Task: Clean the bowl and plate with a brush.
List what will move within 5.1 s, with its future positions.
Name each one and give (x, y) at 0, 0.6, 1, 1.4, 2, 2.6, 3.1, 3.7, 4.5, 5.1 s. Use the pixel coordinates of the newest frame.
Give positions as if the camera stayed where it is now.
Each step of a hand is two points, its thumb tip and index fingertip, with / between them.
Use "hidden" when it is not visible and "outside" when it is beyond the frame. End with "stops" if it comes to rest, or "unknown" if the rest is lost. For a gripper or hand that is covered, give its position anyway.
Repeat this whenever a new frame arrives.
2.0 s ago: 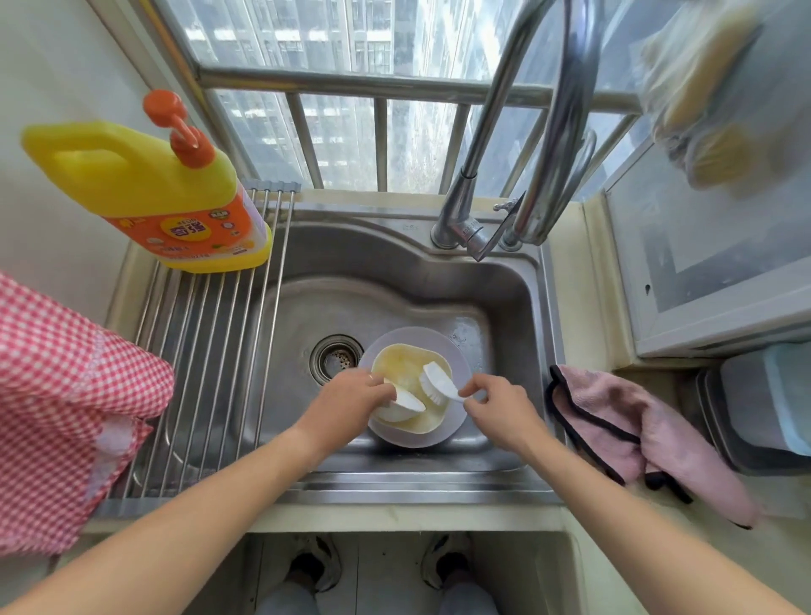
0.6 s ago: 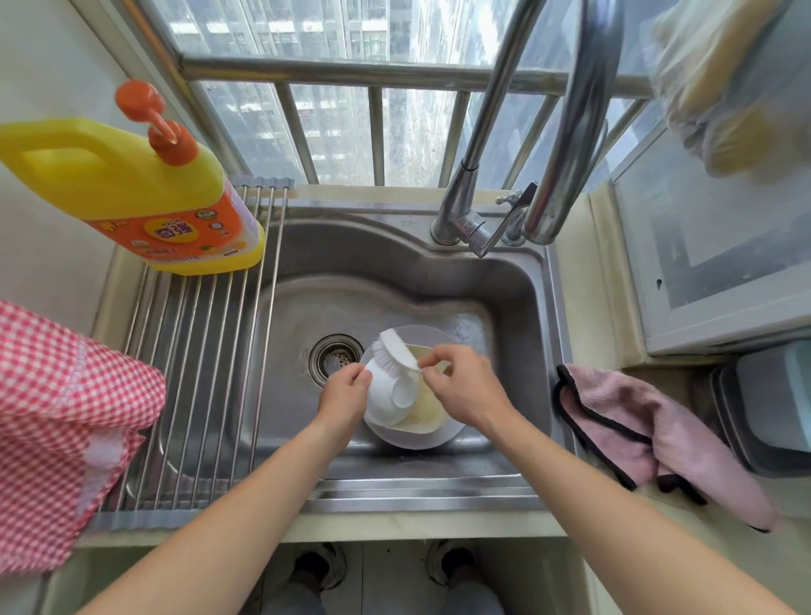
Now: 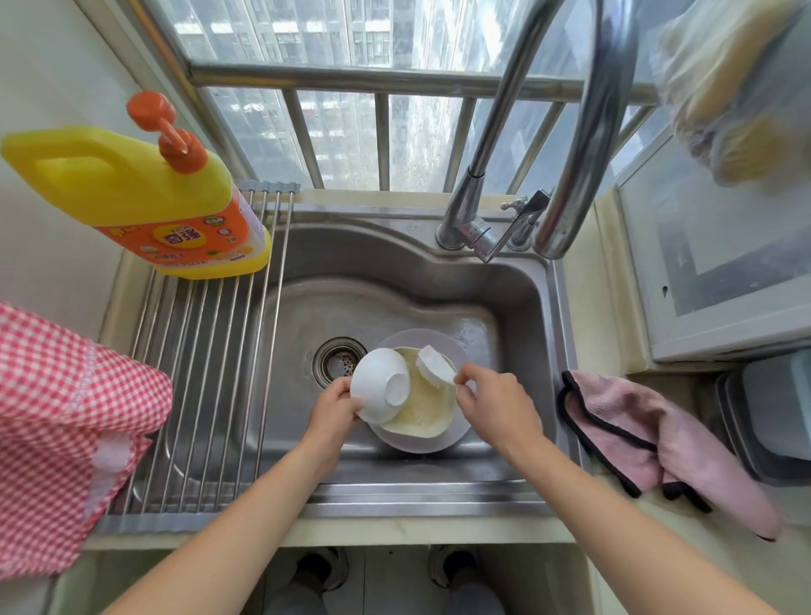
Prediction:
small white bowl: (380, 385) (384, 389) (389, 390) (386, 396) (386, 399) (383, 394) (386, 398) (387, 394) (390, 393) (392, 399)
white dish brush: (442, 370) (430, 367) (422, 361) (407, 365) (403, 375) (433, 385) (405, 365) (418, 365) (435, 380) (405, 372)
left hand: (358, 405)/(368, 392) (383, 393)/(380, 376) (389, 405)/(385, 380) (391, 408)/(389, 378) (395, 416)/(384, 367) (383, 387)/(383, 376) (384, 400)/(389, 381) (387, 402)/(387, 384) (389, 409)/(396, 383) (387, 420)/(391, 378)
right hand: (465, 386)/(459, 385) (448, 383)/(441, 383) (446, 378)/(438, 379) (438, 382)/(428, 381) (434, 392)/(425, 389) (456, 399)/(449, 395) (432, 384)/(424, 382) (441, 380)/(433, 380) (455, 397)/(450, 393) (432, 388)/(425, 387)

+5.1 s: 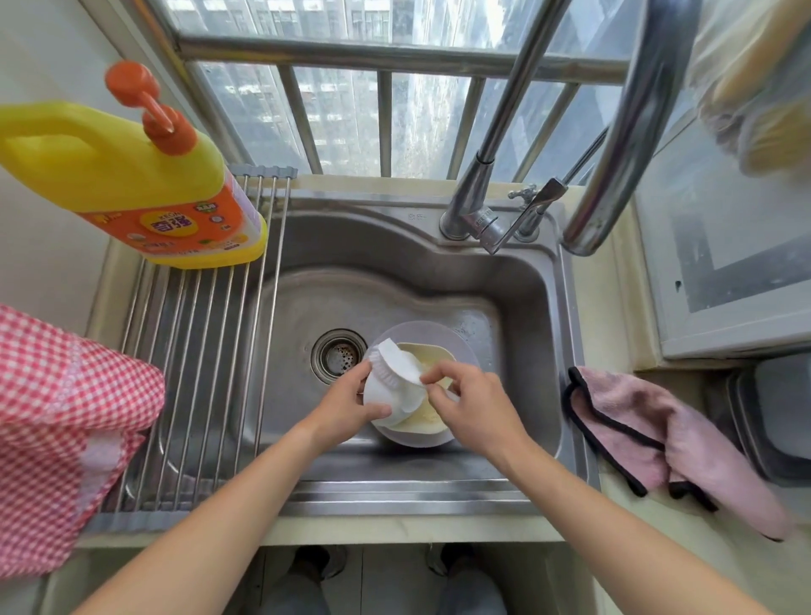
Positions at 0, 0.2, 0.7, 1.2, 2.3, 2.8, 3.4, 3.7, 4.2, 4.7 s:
small white bowl: (393, 394) (392, 396) (389, 389) (385, 399) (393, 390) (389, 385) (381, 384) (385, 389) (381, 381) (375, 347)
white dish brush: (407, 368) (412, 362) (427, 365) (442, 376) (436, 362) (444, 377) (406, 388) (410, 376) (430, 369) (426, 365)
left hand: (388, 415)/(392, 372) (392, 418)/(393, 376) (391, 423)/(389, 380) (386, 378)/(387, 373) (391, 416)/(384, 363) (377, 384)/(372, 370) (389, 405)/(365, 377) (391, 392)/(375, 373) (369, 389)/(369, 378) (361, 358)/(366, 352)
right hand: (435, 384)/(427, 383) (439, 379)/(432, 378) (454, 388)/(446, 385) (466, 395)/(461, 389) (458, 380)/(451, 376) (463, 399)/(460, 393) (430, 405)/(428, 399) (433, 399)/(428, 394) (454, 387)/(447, 385) (447, 392)/(436, 390)

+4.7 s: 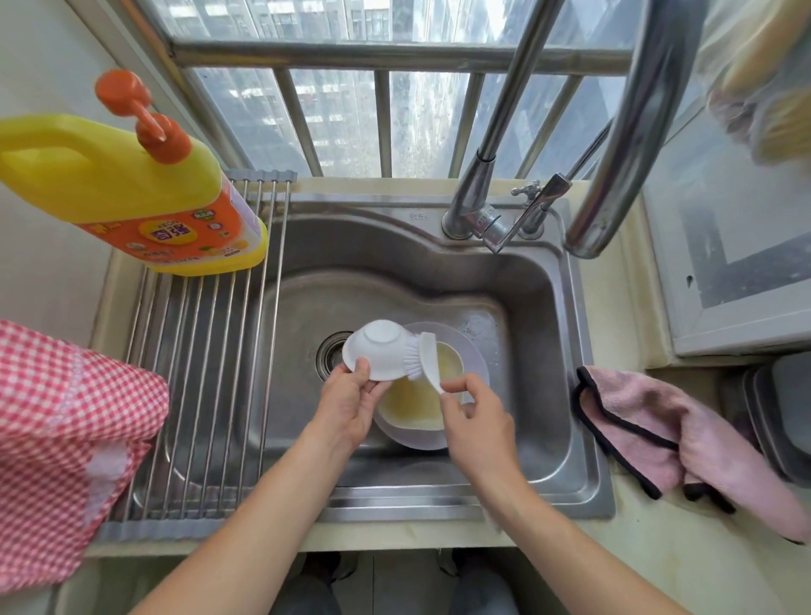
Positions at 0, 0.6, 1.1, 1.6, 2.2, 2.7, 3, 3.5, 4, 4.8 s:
small white bowl: (379, 350) (364, 343) (295, 366) (289, 384) stops
white dish brush: (431, 368) (434, 346) (427, 376) (424, 370) (449, 392) (415, 389) (431, 374) (425, 385) (419, 375) (430, 389)
left hand: (366, 362)/(371, 355) (347, 353)/(343, 344) (321, 375)/(328, 370) (368, 380)/(368, 382) (370, 404)/(377, 394) (374, 403)/(380, 395) (371, 400)/(374, 390) (371, 388)/(375, 386) (361, 399)/(371, 402) (369, 398)/(372, 389)
right hand: (452, 395)/(442, 393) (453, 368)/(442, 366) (447, 394)/(442, 390) (444, 391)/(437, 378) (482, 400)/(470, 393) (441, 400)/(432, 392) (461, 400)/(447, 384) (451, 395)/(442, 386) (452, 389)/(440, 382) (458, 394)/(448, 389)

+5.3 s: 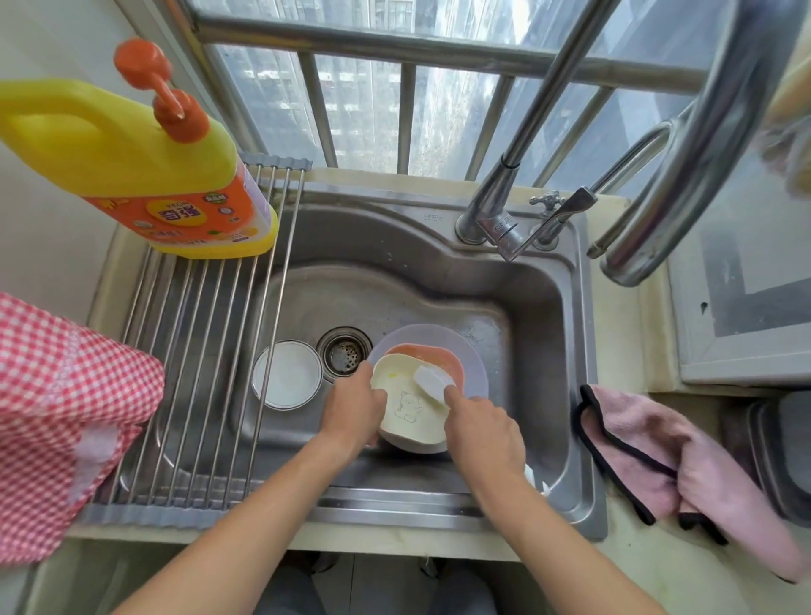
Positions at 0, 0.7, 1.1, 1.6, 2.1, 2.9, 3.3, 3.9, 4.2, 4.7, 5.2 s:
white dish brush: (440, 388) (441, 389) (436, 386) (415, 402) (433, 384) (449, 388) (451, 389) (432, 379) (449, 416) (454, 404) (442, 424)
left hand: (370, 395)/(373, 390) (360, 396)/(371, 382) (359, 400)/(372, 385) (369, 406)/(385, 400) (369, 413)/(388, 400) (367, 410)/(390, 393) (366, 410)/(388, 392) (366, 414)/(385, 393) (369, 403)/(386, 387) (366, 389)/(390, 366) (367, 395)/(393, 368)
right hand: (471, 412)/(452, 387) (475, 410)/(458, 400) (464, 412)/(452, 397) (441, 409)/(434, 411) (460, 425)/(442, 395) (484, 414)/(465, 391) (487, 415)/(467, 393) (469, 407)/(447, 383) (483, 428)/(471, 420) (486, 432)/(466, 412) (474, 432)/(461, 425)

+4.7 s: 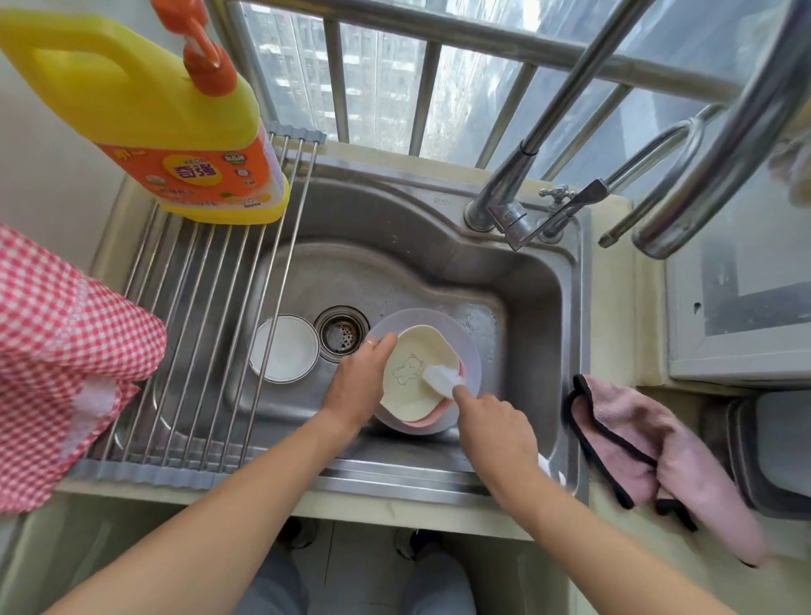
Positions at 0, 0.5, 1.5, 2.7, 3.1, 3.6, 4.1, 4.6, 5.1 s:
white dish brush: (450, 385) (437, 405) (440, 406) (438, 401) (452, 386) (436, 404) (457, 379) (433, 407) (438, 396)
cream square dish with bear print: (416, 372) (418, 372) (425, 371) (431, 368) (413, 370) stops
left hand: (364, 366)/(389, 345) (365, 372)/(392, 348) (385, 368)/(388, 346) (405, 344)/(422, 335) (375, 352)/(390, 347) (379, 352)/(393, 347) (383, 352)/(396, 347) (379, 355)/(391, 345) (422, 342)/(418, 327)
right hand: (480, 414)/(461, 394) (468, 413)/(456, 407) (470, 414)/(461, 409) (468, 417)/(456, 402) (479, 408)/(467, 400) (461, 416)/(453, 410) (489, 403)/(470, 382) (465, 424)/(450, 412) (478, 415)/(457, 396)

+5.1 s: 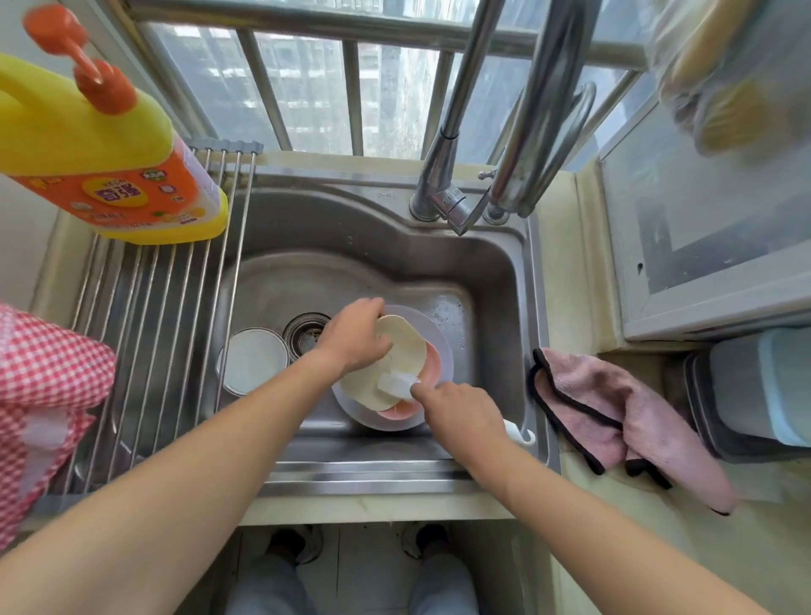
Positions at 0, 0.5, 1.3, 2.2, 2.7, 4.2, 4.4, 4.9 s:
white dish brush: (405, 388) (422, 367) (423, 361) (410, 393) (419, 371) (407, 402) (415, 383) (419, 374)
left hand: (384, 337)/(380, 323) (348, 353)/(360, 341) (339, 369)/(351, 342) (335, 383)/(346, 348) (329, 386)/(343, 354) (327, 388)/(341, 364) stops
right hand: (446, 402)/(425, 386) (454, 394)/(435, 368) (459, 388)/(438, 362) (432, 400)/(426, 394) (446, 389)/(436, 377) (426, 407)/(428, 404) (431, 393)/(450, 397) (441, 393)/(448, 388)

